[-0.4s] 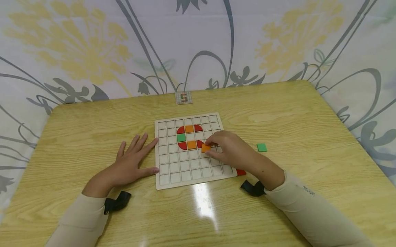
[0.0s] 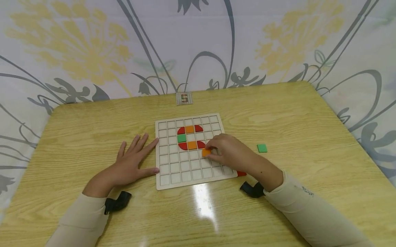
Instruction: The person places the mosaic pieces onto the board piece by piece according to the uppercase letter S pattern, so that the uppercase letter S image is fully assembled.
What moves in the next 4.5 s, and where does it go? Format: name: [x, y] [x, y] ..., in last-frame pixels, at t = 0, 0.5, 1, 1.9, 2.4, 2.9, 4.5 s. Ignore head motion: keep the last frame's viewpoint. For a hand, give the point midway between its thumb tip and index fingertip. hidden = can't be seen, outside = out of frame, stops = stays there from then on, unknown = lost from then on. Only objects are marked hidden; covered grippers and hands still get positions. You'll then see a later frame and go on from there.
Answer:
right hand: [206, 154] [206, 157] [205, 156] [205, 154] [205, 153] [208, 151] [237, 162]

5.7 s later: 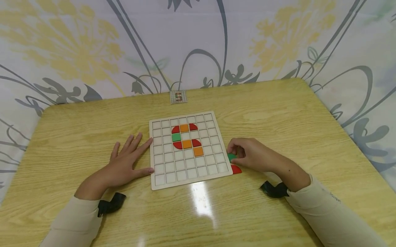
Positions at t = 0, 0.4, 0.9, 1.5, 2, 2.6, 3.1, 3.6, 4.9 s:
green quarter-circle mosaic tile: [232, 157] [231, 156] [221, 152] [208, 151] [201, 156] [200, 158] [199, 158] [201, 161] [199, 163]
right hand: [231, 159] [233, 157] [223, 153] [209, 152] [203, 157] [202, 158] [201, 159] [202, 162] [201, 165]

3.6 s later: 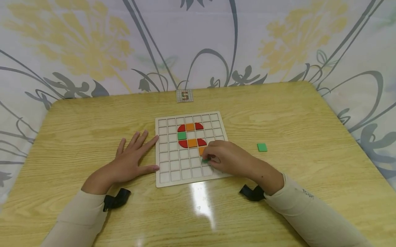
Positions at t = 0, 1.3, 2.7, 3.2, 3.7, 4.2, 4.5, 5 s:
right hand: [207, 161] [207, 164] [216, 155] [242, 147] [257, 142] [261, 149] [263, 150] [259, 148]

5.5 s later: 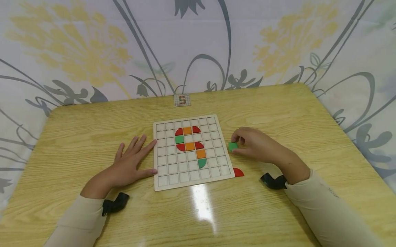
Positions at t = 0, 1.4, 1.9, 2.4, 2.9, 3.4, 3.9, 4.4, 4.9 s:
green square mosaic tile: [233, 146] [191, 147] [190, 156] [191, 163] stops
right hand: [234, 147] [193, 150] [192, 158] [193, 165] [194, 167] [194, 167] [200, 163] [225, 156] [236, 165]

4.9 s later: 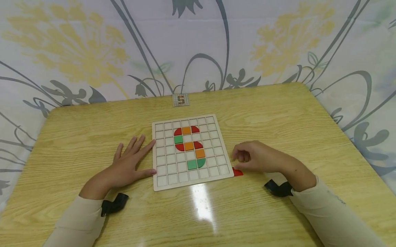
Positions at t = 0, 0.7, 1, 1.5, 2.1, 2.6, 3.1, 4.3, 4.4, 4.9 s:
red quarter-circle mosaic tile: [238, 172] [236, 169] [237, 166] [237, 164] [237, 161] [237, 160] [237, 161] [235, 155] [233, 153] [216, 148]
right hand: [235, 165] [236, 171] [235, 169] [235, 166] [235, 163] [234, 163] [234, 163] [233, 158] [231, 156] [215, 151]

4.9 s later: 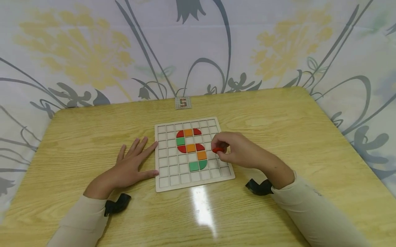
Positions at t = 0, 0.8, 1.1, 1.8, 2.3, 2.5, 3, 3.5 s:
red quarter-circle mosaic tile: [218, 150] [196, 146] [194, 150] [185, 157] [183, 163] [183, 165] stops
right hand: [217, 153] [195, 151] [196, 153] [186, 160] [183, 166] [183, 169] stops

